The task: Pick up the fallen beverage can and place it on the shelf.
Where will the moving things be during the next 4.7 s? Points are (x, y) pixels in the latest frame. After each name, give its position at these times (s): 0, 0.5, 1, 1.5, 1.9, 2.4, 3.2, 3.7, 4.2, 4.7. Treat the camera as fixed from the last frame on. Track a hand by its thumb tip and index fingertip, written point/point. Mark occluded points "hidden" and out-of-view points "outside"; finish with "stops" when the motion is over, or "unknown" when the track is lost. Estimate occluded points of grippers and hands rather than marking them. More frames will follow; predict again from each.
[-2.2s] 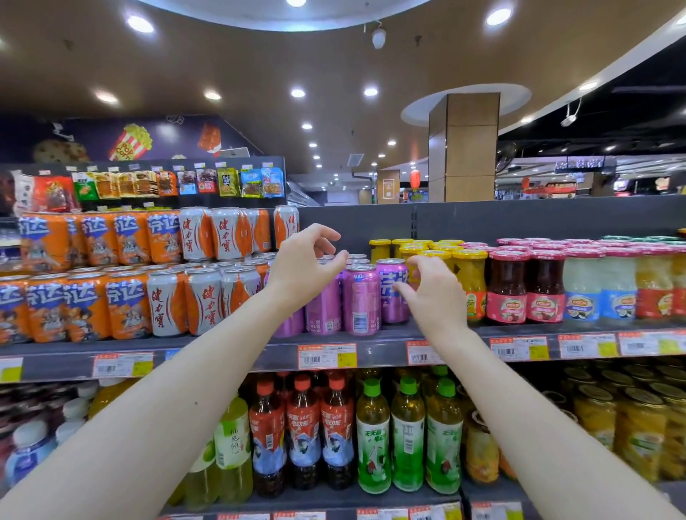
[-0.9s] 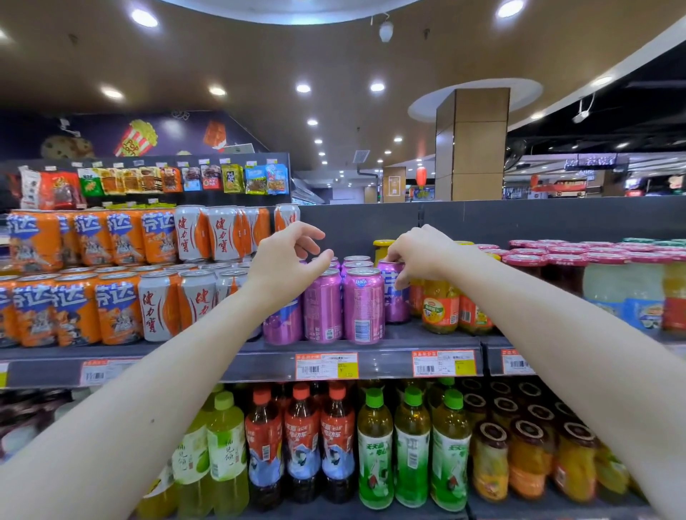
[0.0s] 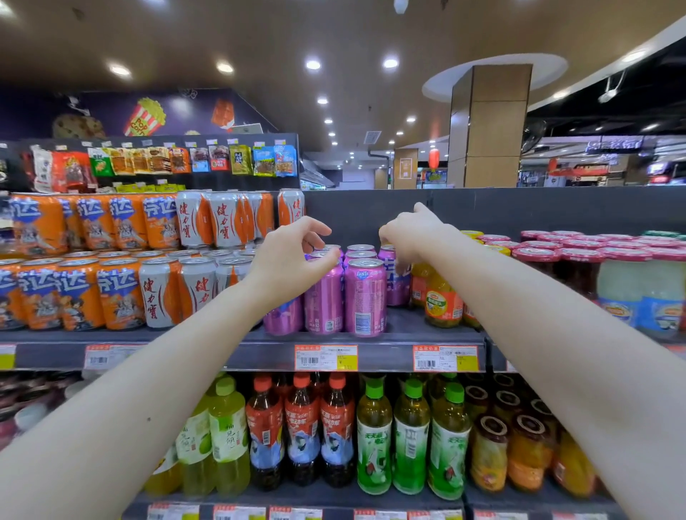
left hand: (336, 249)/(329, 232) (323, 266)/(319, 234) (168, 356)/(185, 309) outside outside outside outside outside outside outside
right hand: (397, 273)/(390, 244) (392, 253)/(374, 223) (268, 347)/(277, 302) outside outside outside outside outside outside outside

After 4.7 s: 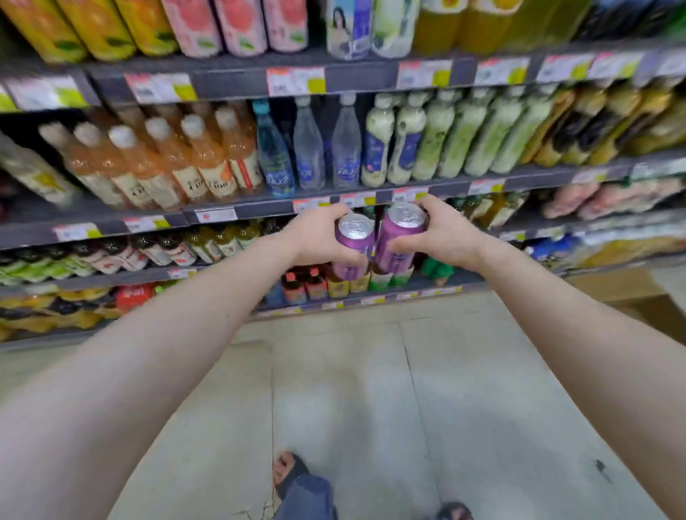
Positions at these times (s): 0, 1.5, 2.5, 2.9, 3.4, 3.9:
purple Fanta can: (353, 246) outside outside outside outside outside
purple Fanta can: (399, 238) outside outside outside outside outside

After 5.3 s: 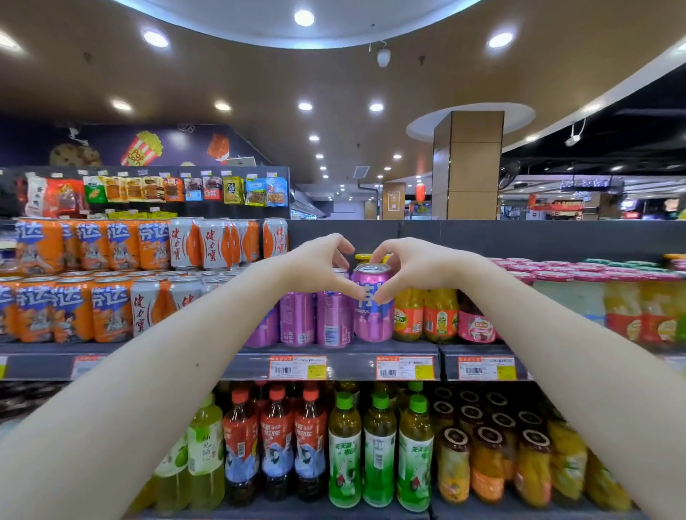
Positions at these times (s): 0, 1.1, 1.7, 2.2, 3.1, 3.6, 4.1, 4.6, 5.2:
purple Fanta can: (373, 303) (375, 315) stops
left hand: (367, 295)/(355, 256) (354, 288)/(339, 283) (329, 282)/(326, 284) (315, 288)/(330, 280) (312, 272)/(300, 262) (275, 277)/(291, 280) (270, 296)/(282, 270) (270, 295)/(271, 282) (288, 285)/(288, 261)
right hand: (374, 299)/(369, 263) (363, 291)/(372, 281) (336, 291)/(339, 279) (345, 290)/(343, 275) (320, 281)/(323, 265) (298, 293)/(304, 283) (272, 287)/(297, 276) (287, 291)/(291, 280) (308, 284)/(318, 268)

